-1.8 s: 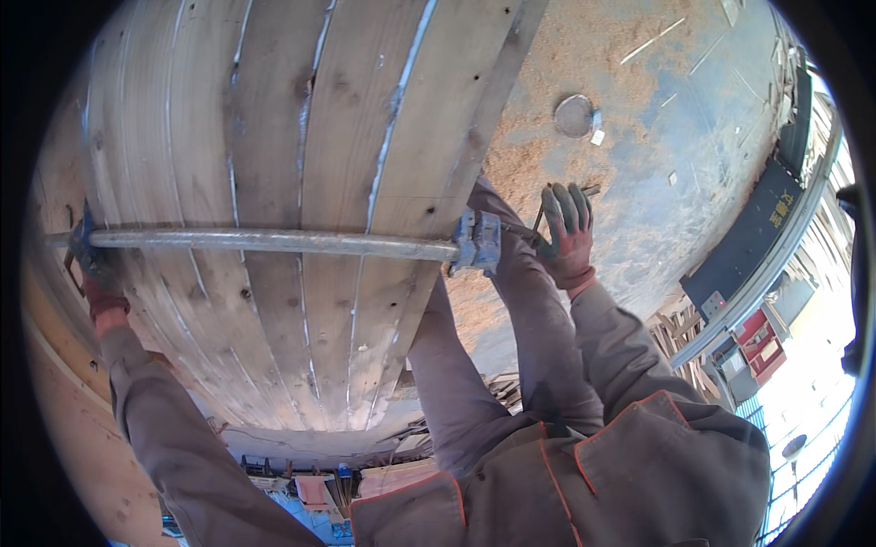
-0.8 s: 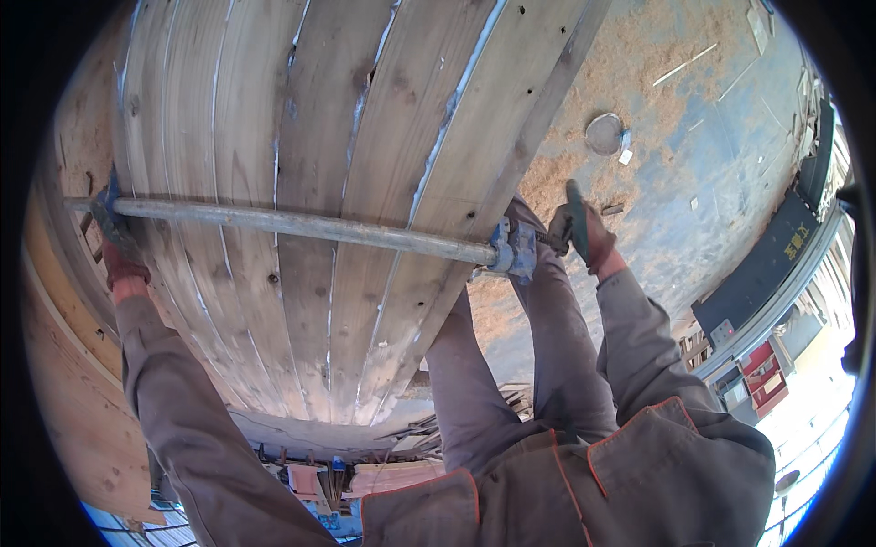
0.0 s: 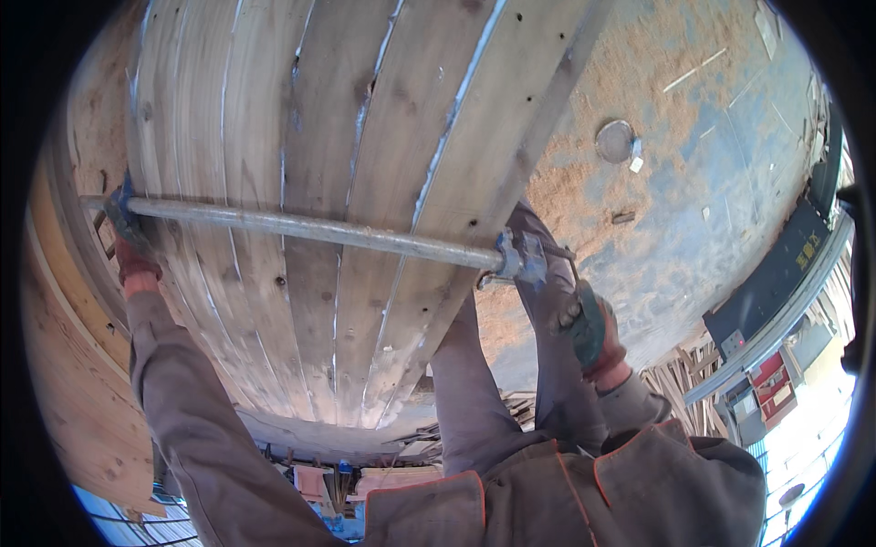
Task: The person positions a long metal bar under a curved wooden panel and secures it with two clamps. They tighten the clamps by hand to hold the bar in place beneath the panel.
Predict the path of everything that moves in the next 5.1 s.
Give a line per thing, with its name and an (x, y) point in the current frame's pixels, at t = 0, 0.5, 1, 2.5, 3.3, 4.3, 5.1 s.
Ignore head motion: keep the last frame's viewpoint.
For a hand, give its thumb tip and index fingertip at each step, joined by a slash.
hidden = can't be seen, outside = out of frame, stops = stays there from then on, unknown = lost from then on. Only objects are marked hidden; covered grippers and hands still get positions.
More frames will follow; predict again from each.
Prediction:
long metal pipe clamp with blue jaws: (309, 228) (312, 212) (325, 215) (297, 205) (297, 203) (318, 207) (308, 235)
left hand: (113, 200)/(129, 180) (110, 206)/(130, 184) (137, 200)/(129, 182) (109, 203)/(125, 188) (112, 193)/(127, 187) stops
right hand: (585, 304)/(570, 302) (583, 201)/(563, 217) (575, 255)/(559, 232) (563, 249)/(558, 243) (575, 240)/(566, 247) (590, 215)/(570, 200) (519, 294)/(523, 252)

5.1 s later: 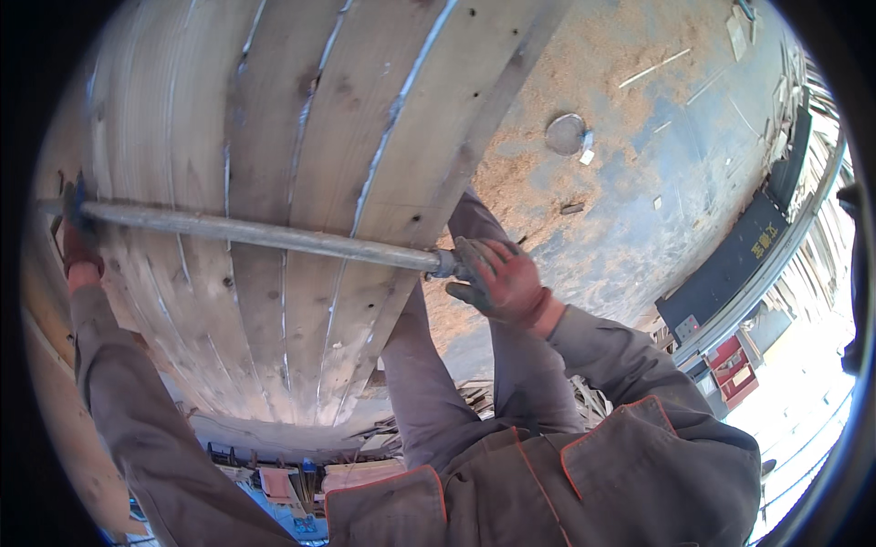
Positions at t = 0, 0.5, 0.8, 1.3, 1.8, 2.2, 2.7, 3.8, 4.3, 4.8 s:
long metal pipe clamp with blue jaws: (253, 234) (233, 231) (234, 229) (234, 224) (220, 217) (220, 219) (251, 232) (253, 235) (252, 236) (237, 226)
left hand: (68, 193)/(84, 184) (67, 196)/(85, 196) (79, 195)/(86, 204) (72, 184)/(88, 203) (65, 222)/(77, 194) (67, 211)/(79, 192) (79, 204)/(85, 186) (290, 178)/(231, 160) (286, 177)/(231, 160) (303, 183)/(241, 175)
right hand: (465, 287)/(467, 245) (440, 287)/(442, 226) (443, 284)/(449, 215) (448, 276)/(448, 220) (461, 282)/(451, 226) (455, 283)/(447, 231) (450, 279)/(449, 228) (493, 231)/(480, 243) (494, 249)/(484, 247) (505, 273)/(509, 245)

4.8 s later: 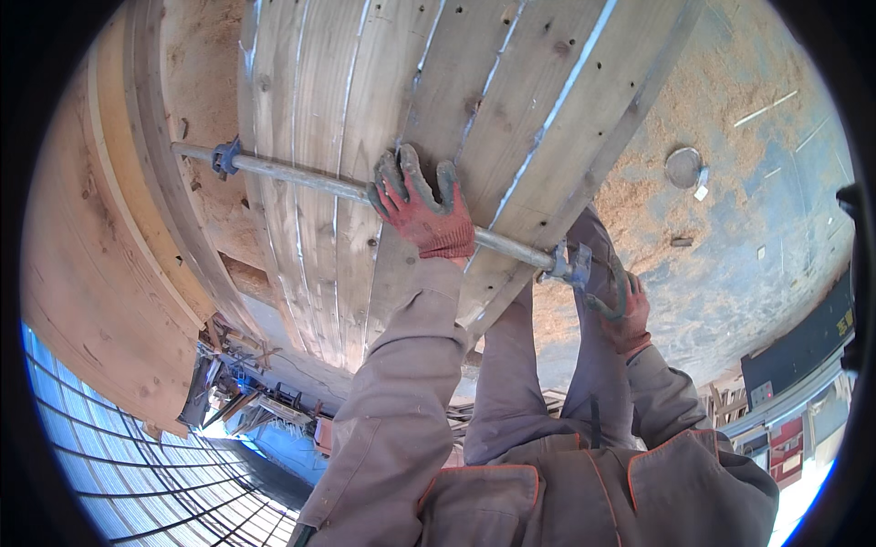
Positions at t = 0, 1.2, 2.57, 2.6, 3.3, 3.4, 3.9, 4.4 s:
left hand: (454, 177)/(401, 160) (456, 182)/(404, 159) (227, 159)/(213, 149) (227, 159)/(212, 149) (217, 163)/(214, 151) (212, 161)/(217, 150) (194, 156)/(203, 149) (209, 156)/(218, 150)
right hand: (606, 286)/(614, 263) (604, 294)/(612, 275) (596, 277)/(598, 248) (597, 279)/(599, 248) (601, 300)/(600, 247) (601, 301)/(600, 248) (607, 299)/(606, 253) (606, 301)/(607, 258)

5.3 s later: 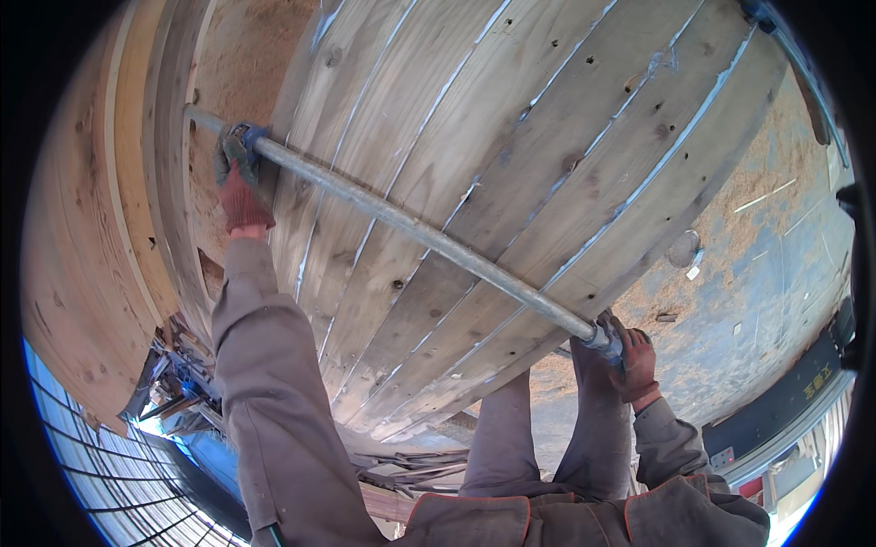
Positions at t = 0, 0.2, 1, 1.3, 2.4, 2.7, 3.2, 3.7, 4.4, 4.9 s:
long metal pipe clamp with blue jaws: (422, 231) (419, 230) (423, 226) (425, 227) (440, 256) (439, 254) (444, 249) (436, 236) stops
left hand: (230, 142)/(234, 127) (227, 140)/(234, 127) (254, 125)/(232, 127) (267, 125)/(225, 135) (245, 123)/(226, 118) (246, 123)/(231, 120) (247, 125)/(237, 120) (257, 121)/(231, 123) (255, 125)/(222, 136) (264, 129)/(229, 127)
right hand: (610, 370)/(619, 325) (612, 369)/(620, 326) (611, 370)/(621, 333) (613, 356)/(619, 334) (626, 341)/(606, 326) (627, 351)/(601, 343) (626, 355)/(605, 360) (625, 364)/(628, 353) (622, 312)/(616, 325) (610, 334)/(608, 346)

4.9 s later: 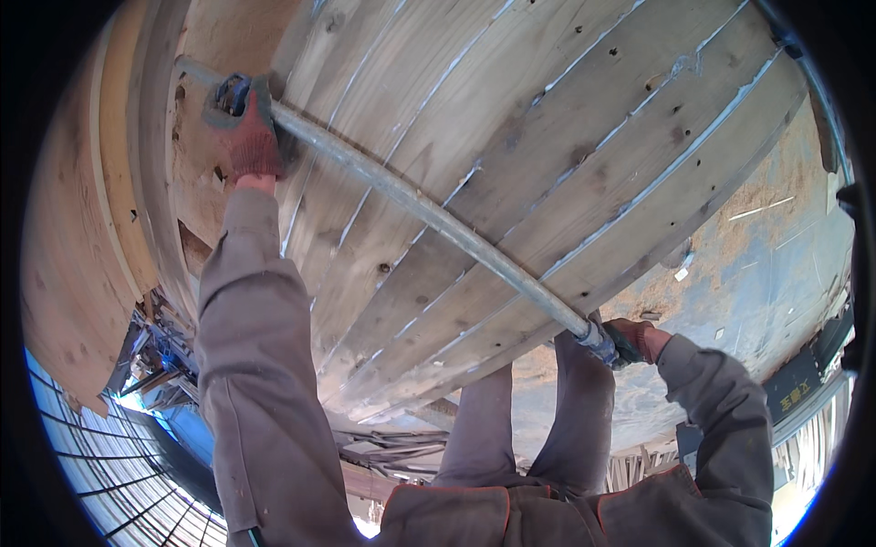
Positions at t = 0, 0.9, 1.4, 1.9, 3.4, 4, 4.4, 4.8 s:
long metal pipe clamp with blue jaws: (427, 212) (431, 215) (420, 209) (422, 207) (447, 245) (453, 253) (441, 250) (439, 234)
left hand: (252, 96)/(216, 94) (476, 153)/(435, 105) (478, 163)/(436, 118) (474, 157)/(440, 117) (427, 128)/(413, 98) (438, 140)/(422, 106) (467, 143)/(437, 110) (472, 142)/(444, 109)
right hand: (597, 330)/(594, 342) (594, 325)/(594, 318) (590, 331)/(587, 332) (605, 320)/(597, 318) (584, 338)/(594, 312) (598, 330)/(582, 331) (584, 326)/(580, 328) (606, 320)/(588, 322)

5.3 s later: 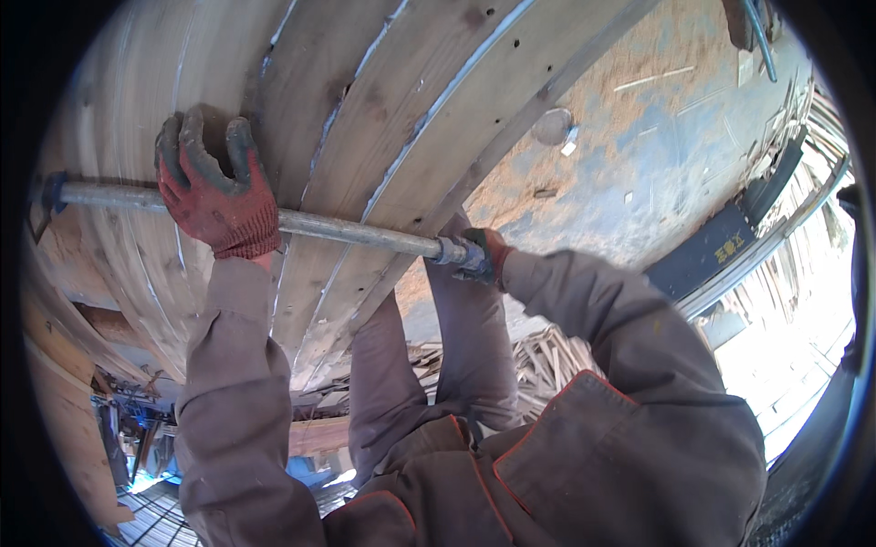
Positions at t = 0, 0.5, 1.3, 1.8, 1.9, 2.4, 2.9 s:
long metal pipe clamp with blue jaws: (253, 216) (248, 178) (232, 153) (237, 161) (235, 160) (239, 164) (257, 165)
left hand: (243, 125)/(202, 110) (241, 123)/(191, 107) (230, 107)/(175, 102) (249, 110)/(193, 102) (249, 110)/(192, 102) (233, 135)/(170, 131) (432, 373)/(423, 372)
right hand: (452, 272)/(452, 258) (484, 211)/(479, 208) (456, 244)/(466, 223) (455, 251)/(457, 227) (454, 251)/(457, 227) (451, 248)/(458, 224) (577, 229)/(579, 194)

